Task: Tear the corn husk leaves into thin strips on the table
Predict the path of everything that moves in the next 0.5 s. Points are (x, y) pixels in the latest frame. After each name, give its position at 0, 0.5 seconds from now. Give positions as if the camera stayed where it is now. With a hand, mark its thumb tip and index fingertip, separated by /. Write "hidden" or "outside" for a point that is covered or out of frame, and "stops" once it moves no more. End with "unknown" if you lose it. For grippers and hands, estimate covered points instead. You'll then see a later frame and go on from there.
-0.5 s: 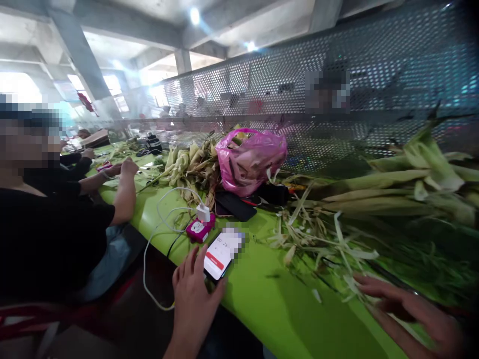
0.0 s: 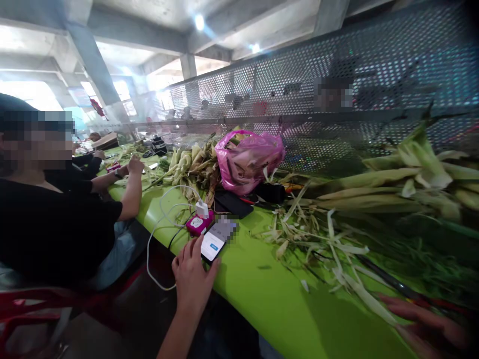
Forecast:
left hand: (211, 255)/(203, 235) (226, 280)/(227, 263)

